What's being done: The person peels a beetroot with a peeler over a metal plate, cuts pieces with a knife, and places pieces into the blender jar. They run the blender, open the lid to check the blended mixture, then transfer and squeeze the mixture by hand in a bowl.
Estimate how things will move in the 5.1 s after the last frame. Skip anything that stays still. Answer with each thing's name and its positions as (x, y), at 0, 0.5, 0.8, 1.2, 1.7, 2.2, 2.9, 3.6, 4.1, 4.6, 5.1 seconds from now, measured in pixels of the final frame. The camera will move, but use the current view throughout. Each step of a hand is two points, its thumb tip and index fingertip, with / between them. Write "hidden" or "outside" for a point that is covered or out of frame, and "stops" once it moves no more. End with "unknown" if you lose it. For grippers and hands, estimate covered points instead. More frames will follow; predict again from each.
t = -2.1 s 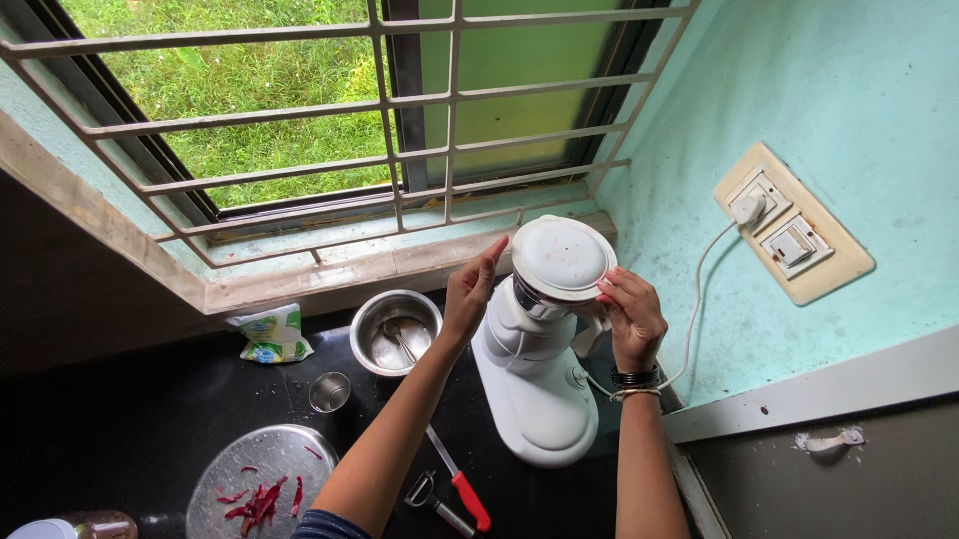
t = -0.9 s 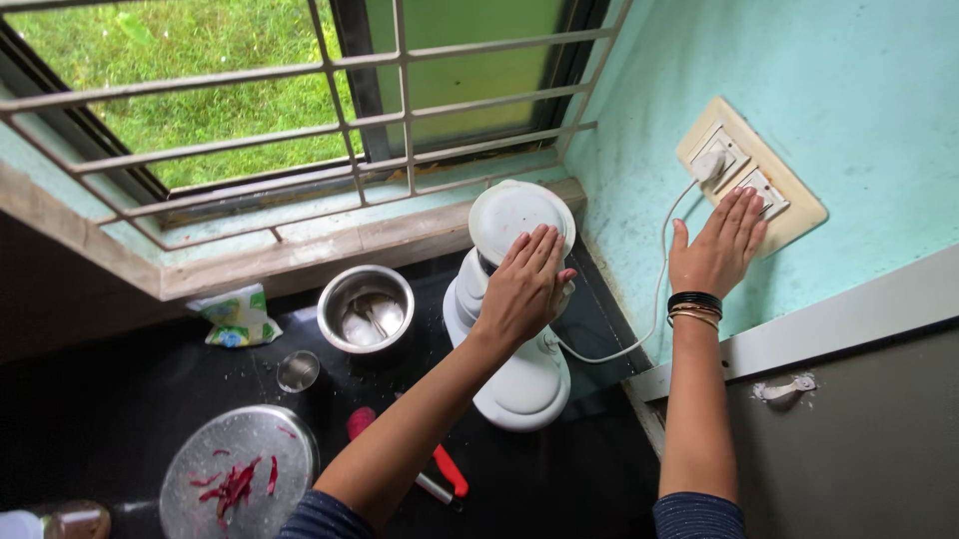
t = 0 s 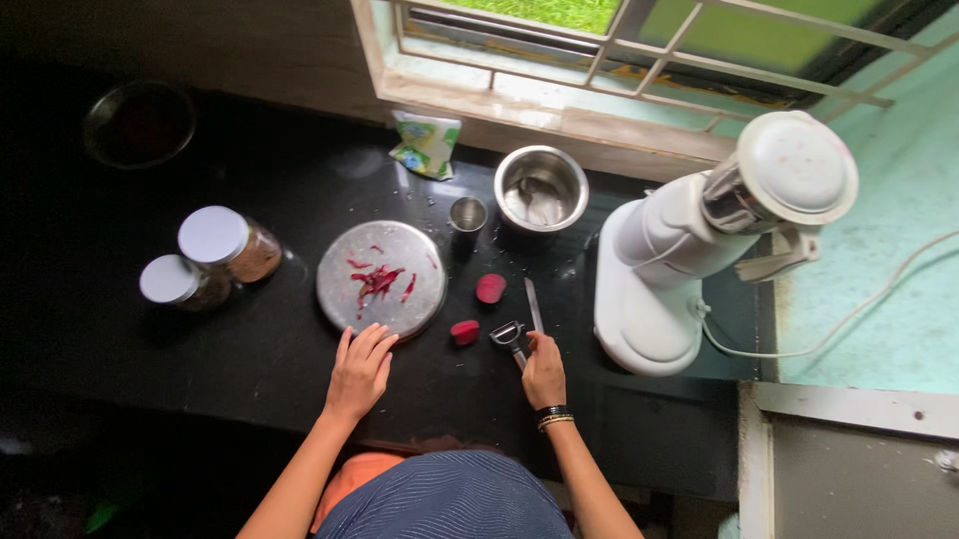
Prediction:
beetroot half: (465, 332) (465, 332) (465, 332) (474, 336) (443, 288) (399, 282) (385, 275) (360, 265) (352, 264) (356, 262) (361, 264)
metal Y-shaped peeler: (512, 344) (512, 344) (512, 344) (512, 344) (512, 344) (512, 344) (508, 333) (449, 300) (379, 284) (390, 279) (395, 277)
left hand: (389, 356)/(393, 335) (362, 338)/(367, 341) (359, 327)/(358, 322) (367, 328)/(363, 321) (393, 321)/(394, 275) (402, 303)/(410, 263) (387, 296)/(401, 268) (360, 273)/(376, 252) (360, 277)/(373, 255) (365, 271)/(378, 259) (366, 262)/(382, 256)
right hand: (533, 344)/(531, 338) (487, 351)/(495, 347) (467, 347)/(495, 330) (459, 344)/(492, 328) (468, 296)/(430, 291) (437, 287)/(397, 288) (508, 341)/(519, 318) (459, 320)/(454, 287) (363, 288)/(369, 241) (379, 288)/(373, 243) (384, 282)/(376, 244)

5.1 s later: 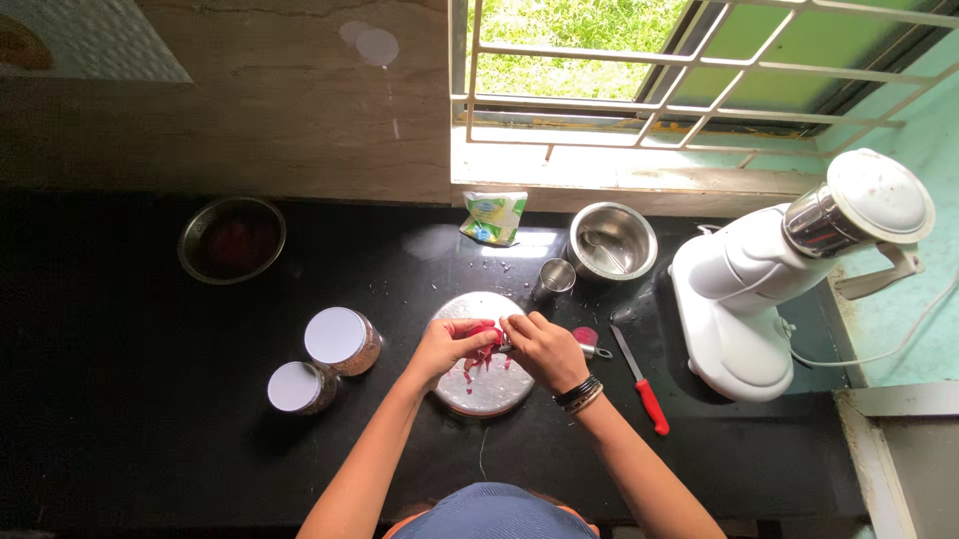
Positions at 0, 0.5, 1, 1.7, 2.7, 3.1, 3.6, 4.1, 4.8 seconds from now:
beetroot half: (487, 338) (483, 338) (486, 340) (488, 337) (489, 336) (477, 328) (478, 326) (485, 323) (475, 320)
metal Y-shaped peeler: (544, 347) (536, 345) (540, 345) (543, 338) (546, 338) (533, 333) (528, 359) (526, 364) (525, 344)
left hand: (491, 335)/(496, 328) (486, 332)/(493, 330) (485, 333)/(491, 332) (487, 332)/(495, 330) (486, 334)/(497, 326) (484, 343)/(488, 304) (483, 342)/(489, 302) (485, 333)/(495, 301) (480, 331)/(481, 305)
right hand: (511, 352)/(502, 317) (505, 354)/(496, 308) (510, 347)/(500, 315) (513, 356)/(503, 310) (505, 353)/(509, 308) (507, 335)/(515, 309) (501, 345)/(498, 325) (500, 338)/(493, 334) (505, 332)/(500, 321)

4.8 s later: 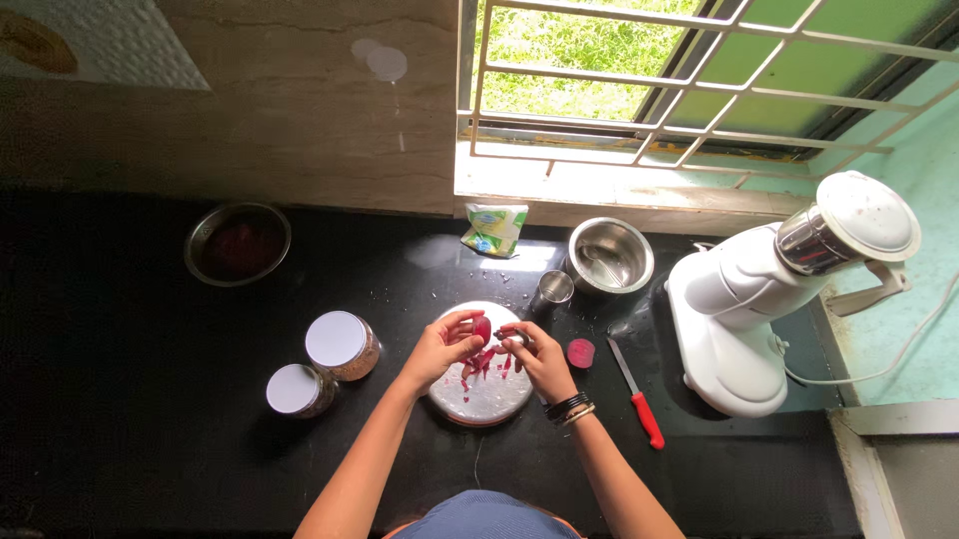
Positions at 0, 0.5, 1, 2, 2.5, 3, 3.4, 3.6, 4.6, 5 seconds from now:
metal Y-shaped peeler: (527, 353) (513, 337) (513, 339) (520, 351) (525, 341) (528, 354) (530, 365) (527, 354) (520, 345) (519, 345)
left hand: (482, 340)/(484, 315) (487, 349)/(494, 326) (488, 345)/(494, 325) (477, 320)/(484, 314) (465, 318)/(481, 312) (478, 330)/(485, 317) (485, 341)/(489, 320) (486, 346)/(488, 320) (499, 358)/(493, 325) (497, 355)/(488, 319)
right hand: (507, 342)/(502, 331) (493, 358)/(508, 310) (494, 353)/(509, 311) (498, 350)/(501, 326) (510, 333)/(511, 325) (495, 355)/(500, 352) (506, 348)/(505, 342) (505, 346)/(502, 340) (506, 351)/(518, 320) (504, 348)/(514, 322)

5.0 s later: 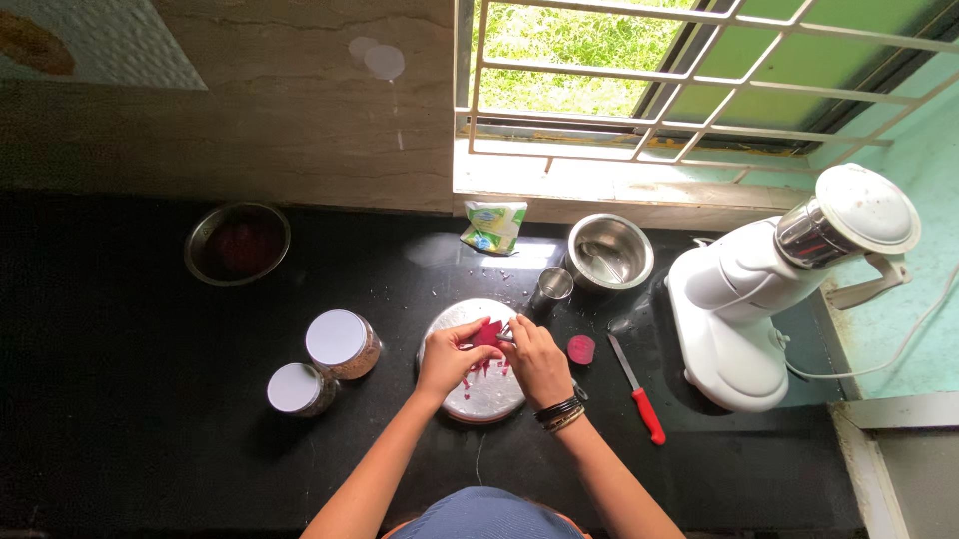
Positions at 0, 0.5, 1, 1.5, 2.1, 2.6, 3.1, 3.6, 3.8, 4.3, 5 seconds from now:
beetroot half: (487, 335) (475, 325) (479, 328) (468, 326) (505, 379) (561, 401) (552, 394) (545, 392) (557, 388) (664, 440) (701, 459)
beetroot half: (580, 349) (580, 349) (580, 349) (580, 349) (580, 349) (580, 349) (580, 349) (563, 357) (602, 356) (727, 452) (731, 471)
metal Y-shaped peeler: (518, 343) (522, 334) (518, 342) (516, 348) (565, 380) (615, 397) stops
left hand: (497, 352)/(488, 317) (484, 344)/(480, 312) (487, 348)/(485, 317) (467, 330)/(473, 318) (513, 372)/(513, 374) (573, 410)/(568, 391) (567, 400)/(560, 382) (565, 399)/(554, 377) (577, 400)/(568, 375) (681, 459)/(683, 433) (717, 466)/(718, 443)
right hand: (504, 346)/(514, 320) (497, 343)/(514, 314) (499, 336)/(506, 314) (505, 347)/(508, 332) (564, 389)/(562, 371) (609, 406)/(622, 379) (589, 385)/(600, 354) (557, 367)/(557, 340) (592, 365)/(603, 336) (715, 454)/(743, 436) (731, 459)/(745, 447)

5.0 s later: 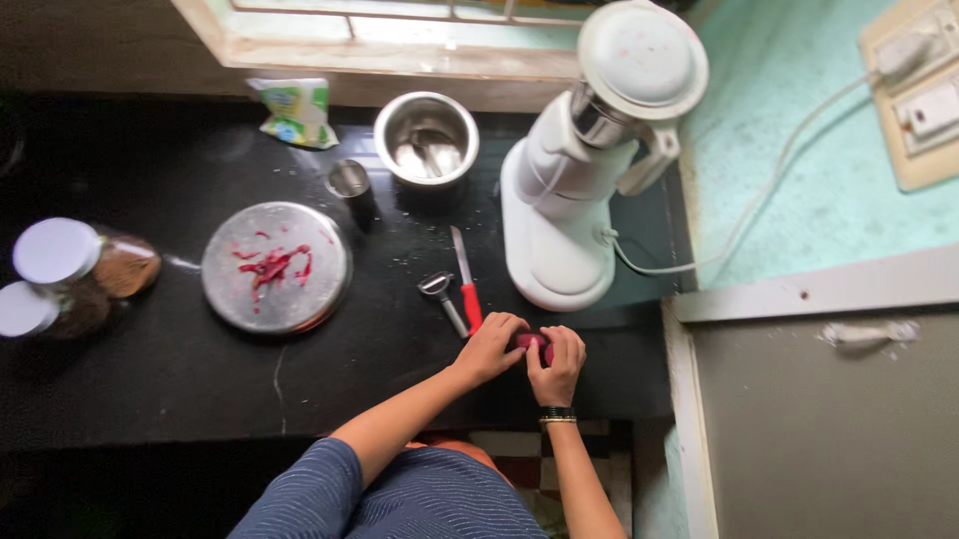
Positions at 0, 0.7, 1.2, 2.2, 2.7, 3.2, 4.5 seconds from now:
beetroot half: (523, 343) (533, 319) stops
beetroot half: (545, 352) (568, 327) stops
left hand: (521, 350)/(523, 328) (262, 320)/(257, 309) (256, 313)/(217, 257) (249, 264)/(242, 248) (228, 255)/(233, 247) (230, 259)/(235, 248) (246, 263)/(242, 249)
right hand: (534, 342)/(544, 329) (326, 316)/(330, 273) (326, 259)/(325, 226) (282, 229)/(278, 213) (245, 279)/(240, 237) (284, 273)/(294, 243) (285, 268)/(286, 264)

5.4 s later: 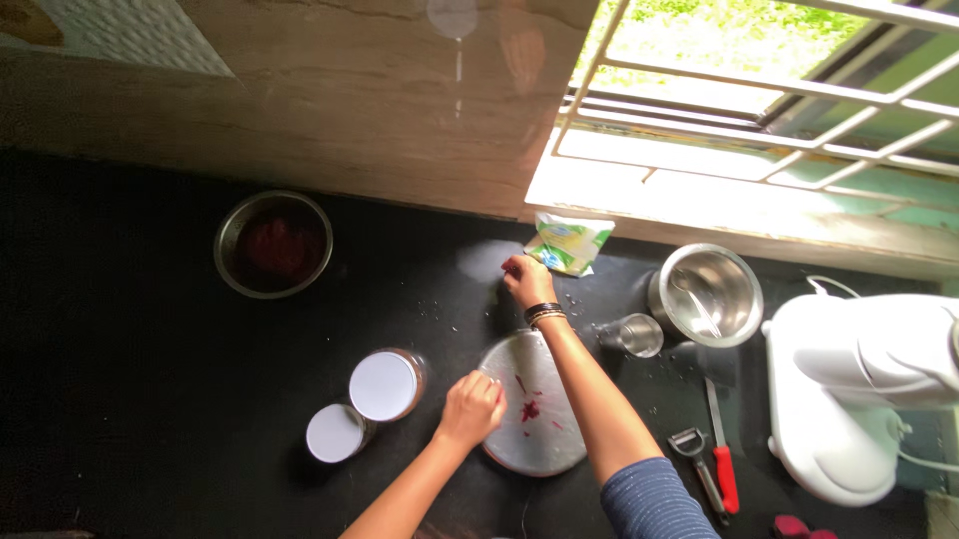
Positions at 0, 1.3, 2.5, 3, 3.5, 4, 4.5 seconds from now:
small bunch of beetroot peel scraps: (530, 407) (532, 394) (559, 433) (530, 423) (529, 409) (553, 310) (517, 265)
right hand: (509, 274)/(507, 267) (531, 417)/(525, 390) (562, 438)/(570, 427) (519, 434)/(527, 423) (523, 417)/(525, 413) (542, 315)/(548, 312) (512, 267)/(513, 264)

